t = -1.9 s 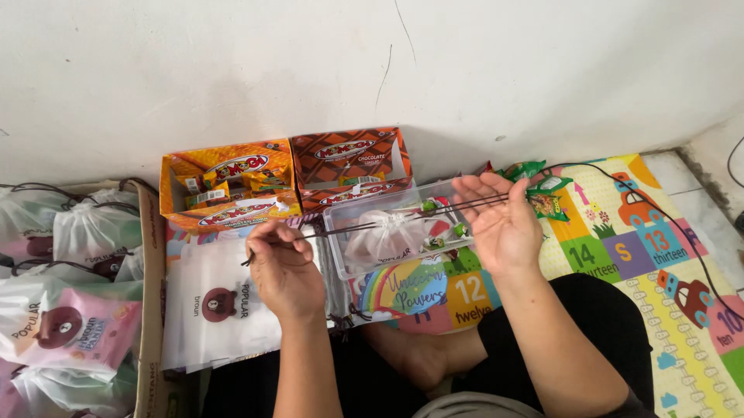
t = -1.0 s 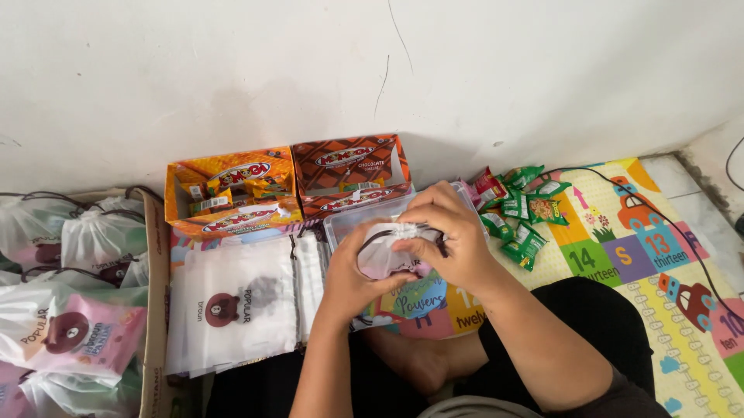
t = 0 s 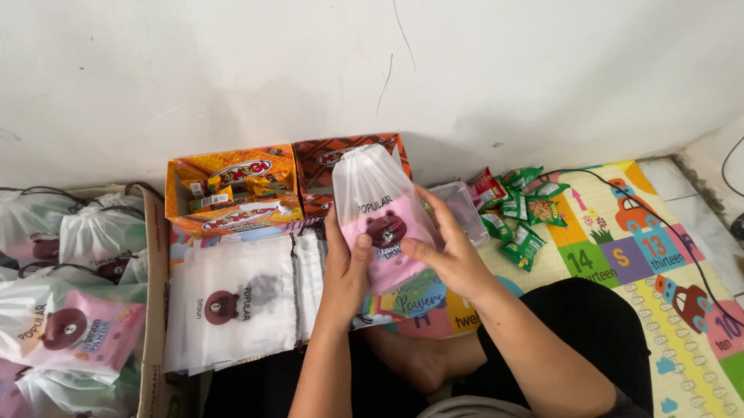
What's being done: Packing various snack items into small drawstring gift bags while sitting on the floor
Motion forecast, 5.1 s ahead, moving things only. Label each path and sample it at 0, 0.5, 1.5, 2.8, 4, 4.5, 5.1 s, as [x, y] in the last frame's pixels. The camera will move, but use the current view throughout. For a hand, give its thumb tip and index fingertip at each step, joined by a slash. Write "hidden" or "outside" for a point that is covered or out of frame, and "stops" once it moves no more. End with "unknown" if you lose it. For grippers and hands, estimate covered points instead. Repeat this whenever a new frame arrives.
frosted bear drawstring bag with pink snack pack: [381, 218] [404, 205] [426, 271] [426, 327] [25, 416] outside outside
left hand: [362, 226]/[334, 195] [361, 240]/[322, 216] [422, 309]/[410, 243] [419, 355]/[424, 280] outside/[25, 417] outside [196, 312]/[125, 319]
right hand: [400, 242]/[413, 183] [411, 226]/[432, 188] [476, 147]/[464, 183] [527, 202]/[516, 172] [475, 250]/[465, 248] [487, 242]/[477, 238] [554, 196]/[556, 190]

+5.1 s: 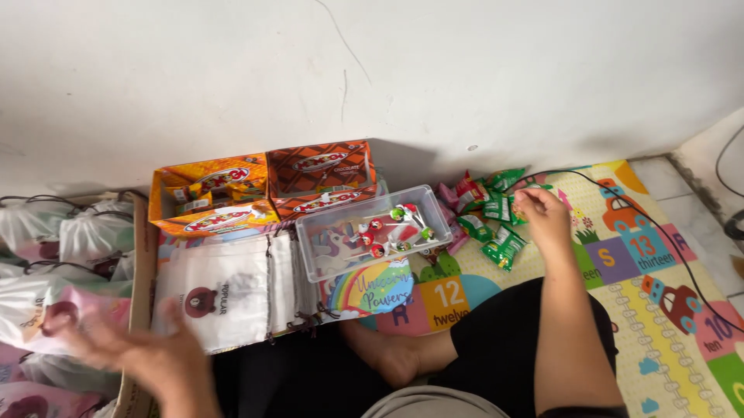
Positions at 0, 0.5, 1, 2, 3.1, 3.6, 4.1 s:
green Garuda Rosta snack packet: [474, 226] [474, 226] [462, 213] [328, 230] [297, 239] [322, 240] [313, 217]
left hand: [168, 304]/[98, 308] [356, 196]/[317, 170] [326, 215]/[305, 196] [346, 230]/[356, 237] [372, 255]/[356, 220] [367, 257]/[355, 241] [333, 225]/[297, 202]
right hand: [514, 196]/[517, 190] [477, 239]/[485, 215] [471, 234]/[476, 217] [418, 220]/[416, 233] [371, 262]/[373, 231] [365, 256]/[367, 234] [344, 234]/[354, 205]

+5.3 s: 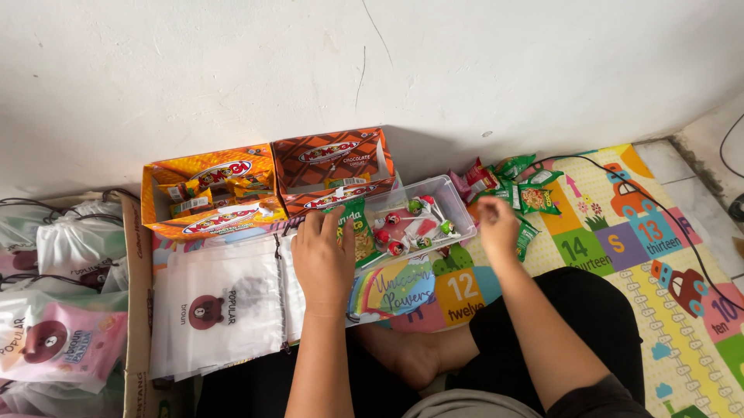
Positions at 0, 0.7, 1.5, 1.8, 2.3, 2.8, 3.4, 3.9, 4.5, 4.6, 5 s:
green Garuda Rosta snack packet: [355, 230] [347, 234] [325, 223] stops
brown Hello Panda snack packet: hidden [441, 255] [409, 228] [370, 237] [362, 241] [352, 250] [338, 254] stops
yellow Momogi snack packet: [348, 182] [348, 182] [348, 182] [348, 182] [348, 182] [348, 182] [348, 182] [338, 178] [343, 160] [353, 191] [364, 226]
left hand: [349, 222]/[341, 212] [342, 221]/[344, 215] [404, 240]/[390, 209] [381, 242]/[368, 223] [381, 252]/[355, 208] [341, 224]/[314, 197] [348, 241]/[320, 204] [356, 247]/[325, 205] [345, 220]/[318, 195] [343, 214]/[320, 192] [352, 223]/[349, 214]
right hand: [477, 210]/[477, 202] [442, 255]/[454, 248] [419, 243]/[433, 212] [392, 250]/[394, 216] [381, 242]/[385, 226] [370, 253]/[376, 226] [366, 201]/[374, 194] [338, 185]/[332, 173] [343, 183]/[339, 152] [359, 209]/[346, 177] [379, 246]/[363, 210]

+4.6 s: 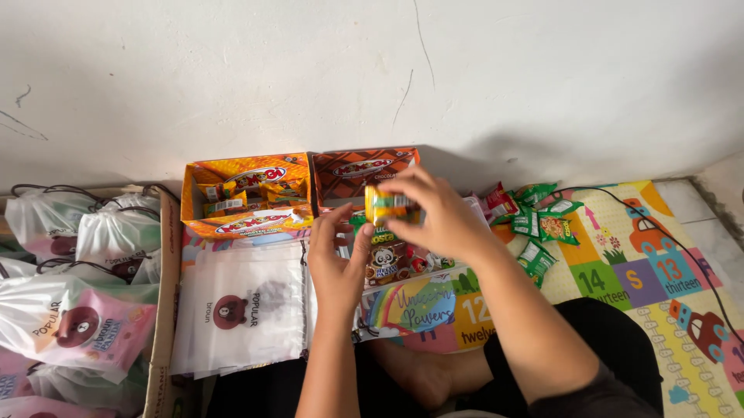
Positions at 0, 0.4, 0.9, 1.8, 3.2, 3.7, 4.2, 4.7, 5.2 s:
yellow Momogi snack packet: [388, 206] [400, 242] [409, 244] [399, 260] [399, 271] stops
frosted drawstring bag with brown bear print: [245, 307] [245, 307] [245, 307] [245, 307] [249, 306] [359, 271] [381, 272] [367, 271] [360, 253]
left hand: [377, 227]/[355, 204] [384, 237]/[380, 228] [384, 242]/[381, 248] [327, 226]/[326, 229] [300, 265]/[294, 249] [347, 231]/[319, 209] [336, 234]/[333, 248] [319, 228]/[300, 221] [385, 265]/[370, 237]
right hand: [391, 224]/[382, 192] [409, 261]/[399, 226] [428, 226]/[426, 243] [399, 264]/[400, 245] [391, 252]/[389, 237] [377, 272]/[377, 238] [429, 238]/[436, 206] [412, 257]/[409, 242] [388, 274]/[387, 258]

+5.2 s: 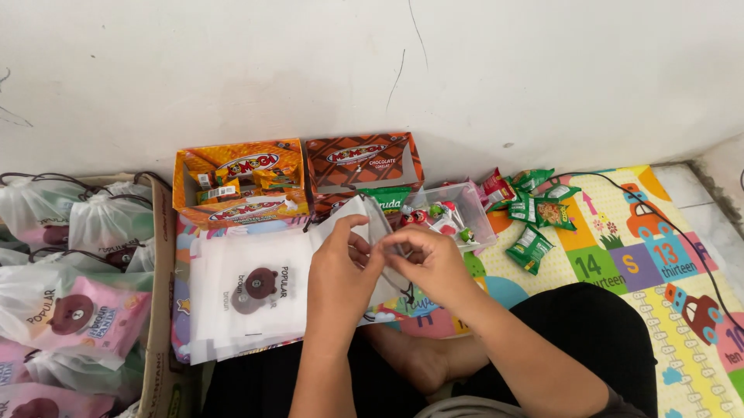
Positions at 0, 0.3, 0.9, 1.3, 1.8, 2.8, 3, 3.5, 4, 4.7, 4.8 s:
green Garuda Rosta snack packet: [387, 202] [387, 202] [387, 202] [398, 211] [468, 182] [490, 218] [453, 226] [440, 228] [435, 205] [415, 197] [419, 200]
frosted drawstring bag with brown bear print: [355, 238] [367, 224] [351, 220] [361, 226] [368, 227] [432, 189] [416, 200] [397, 204] [412, 198] [444, 217] [447, 217]
left hand: [381, 250]/[365, 223] [350, 249]/[351, 238] [322, 238]/[331, 215] [335, 247]/[350, 211] [348, 245]/[359, 208] [407, 265]/[426, 213] [412, 260]/[424, 213] [391, 255]/[405, 212] [424, 256]/[436, 219] [490, 312]/[528, 284] [476, 299]/[501, 273]
right hand: [384, 260]/[383, 244] [423, 225]/[425, 215] [409, 204]/[404, 195] [396, 224]/[393, 198] [485, 197]/[516, 158] [479, 221]/[484, 204] [448, 243]/[444, 216] [440, 245]/[435, 213] [451, 241]/[452, 210] [462, 243]/[446, 220] [466, 239]/[443, 213]

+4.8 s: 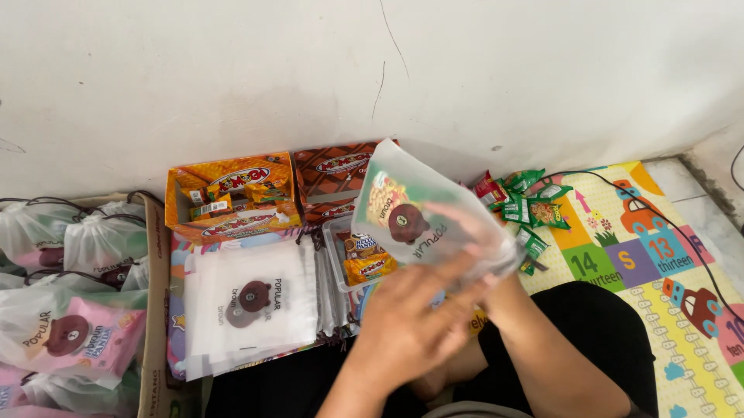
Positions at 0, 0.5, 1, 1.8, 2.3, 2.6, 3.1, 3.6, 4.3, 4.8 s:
green Garuda Rosta snack packet: [395, 206] [380, 242] [341, 239] [265, 237] [289, 278] [288, 221] [300, 237] [309, 240] [327, 238] [336, 234]
brown Hello Panda snack packet: [359, 243] hidden hidden hidden [359, 245] [362, 257] [476, 168] [463, 200] [396, 232] [348, 241]
frosted drawstring bag with brown bear print: [428, 221] [431, 250] [382, 241] [300, 219] [303, 290] [319, 203] [332, 214] [342, 221] [356, 229] [373, 239]
left hand: [458, 300]/[480, 273] [380, 241]/[364, 216] [334, 248]/[318, 222] [237, 237]/[253, 226] [259, 250]/[289, 233] [267, 225]/[265, 217] [278, 223]/[269, 218] [292, 229]/[279, 221] [316, 228]/[292, 212] [374, 245]/[315, 196]
right hand: [450, 241]/[427, 217] [442, 237]/[415, 236] [436, 239]/[441, 203] [371, 256]/[372, 241] [366, 253]/[367, 239] [355, 255]/[377, 233] [490, 170]/[521, 138] [482, 212]/[477, 198] [441, 225]/[425, 219] [395, 260]/[371, 246]

